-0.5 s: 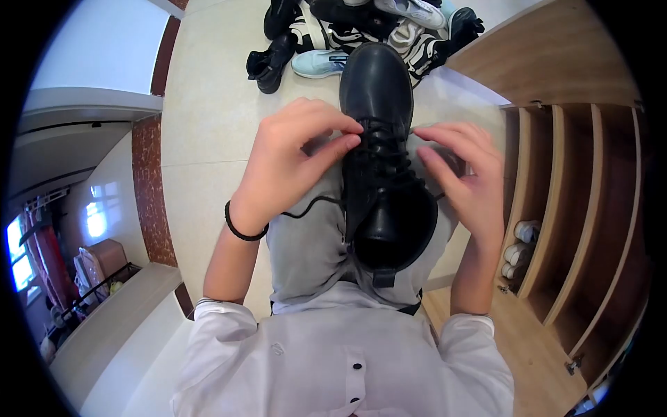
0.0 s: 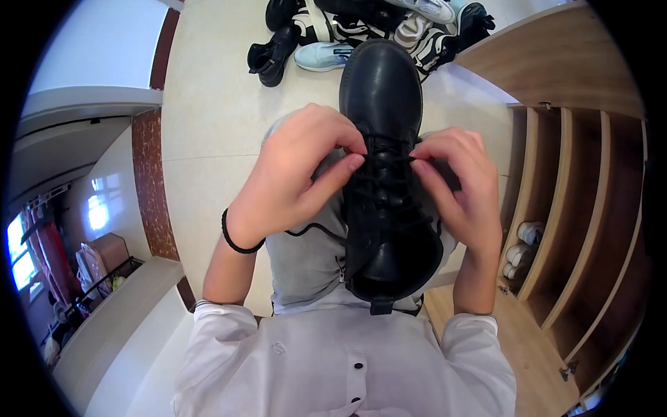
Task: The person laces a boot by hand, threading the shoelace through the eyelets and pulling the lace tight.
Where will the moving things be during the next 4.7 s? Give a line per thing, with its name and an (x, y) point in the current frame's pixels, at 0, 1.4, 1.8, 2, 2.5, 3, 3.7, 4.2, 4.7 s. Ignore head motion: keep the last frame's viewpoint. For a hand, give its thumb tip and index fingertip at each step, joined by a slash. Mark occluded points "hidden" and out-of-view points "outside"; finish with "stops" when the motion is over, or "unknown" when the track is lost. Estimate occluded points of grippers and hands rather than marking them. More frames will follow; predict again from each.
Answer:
black leather boot: (387, 175) (388, 198) (387, 200) (387, 206) (385, 208) (385, 209) (386, 222) (386, 219) (386, 276)
black shoelace: (388, 172) (387, 211) (387, 217) (387, 230) (385, 234) (385, 234) (387, 245) (392, 247) (392, 298)
left hand: (349, 159)/(354, 149) (332, 207)/(336, 197) (337, 220)/(345, 209) (336, 225)/(343, 216) (335, 245)/(335, 233) (343, 245)/(350, 234) (328, 250)/(324, 241) (356, 264)/(363, 256) (338, 323)/(325, 297)
right hand: (417, 164)/(421, 155) (425, 218)/(437, 206) (417, 227)/(425, 216) (428, 228)/(440, 223) (431, 241)/(444, 239) (419, 242)/(421, 234) (460, 250)/(467, 248) (428, 255)/(426, 248) (493, 301)/(508, 287)

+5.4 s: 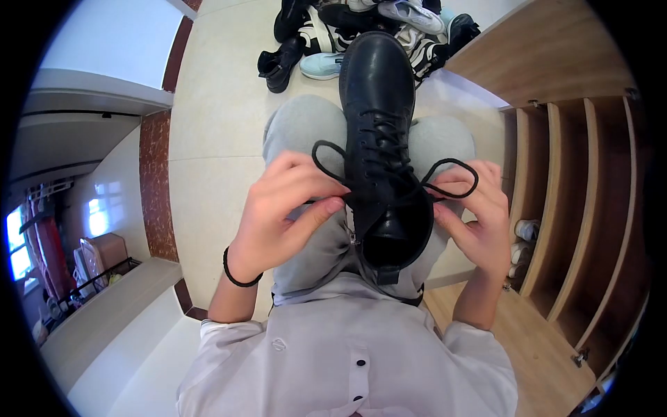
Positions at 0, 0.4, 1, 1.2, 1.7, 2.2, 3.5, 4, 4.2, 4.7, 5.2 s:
black leather boot: (384, 158) (384, 159) (384, 158) (384, 157) (384, 162) (403, 213) (381, 140) (385, 146) (382, 141) (380, 145) (385, 152)
black shoelace: (388, 177) (388, 177) (387, 178) (387, 177) (386, 168) (461, 156) (387, 140) (392, 142) (389, 137) (389, 139) (388, 132)
left hand: (336, 207)/(337, 191) (228, 165)/(224, 172) (217, 168)/(215, 173) (211, 163)/(210, 164) (326, 174)/(340, 144) (474, 158)/(454, 166) (291, 128)/(300, 150) (369, 147)/(359, 144) (357, 135)/(351, 136) (365, 116)/(352, 118) (393, 141)/(376, 131)
right hand: (435, 206)/(439, 189) (523, 185)/(522, 182) (514, 186)/(515, 185) (513, 186)/(515, 184) (429, 200)/(422, 178) (500, 105)/(475, 95) (508, 148)/(503, 160) (423, 155)/(427, 152) (433, 139)/(445, 159) (435, 203)/(416, 199) (399, 144)/(387, 132)

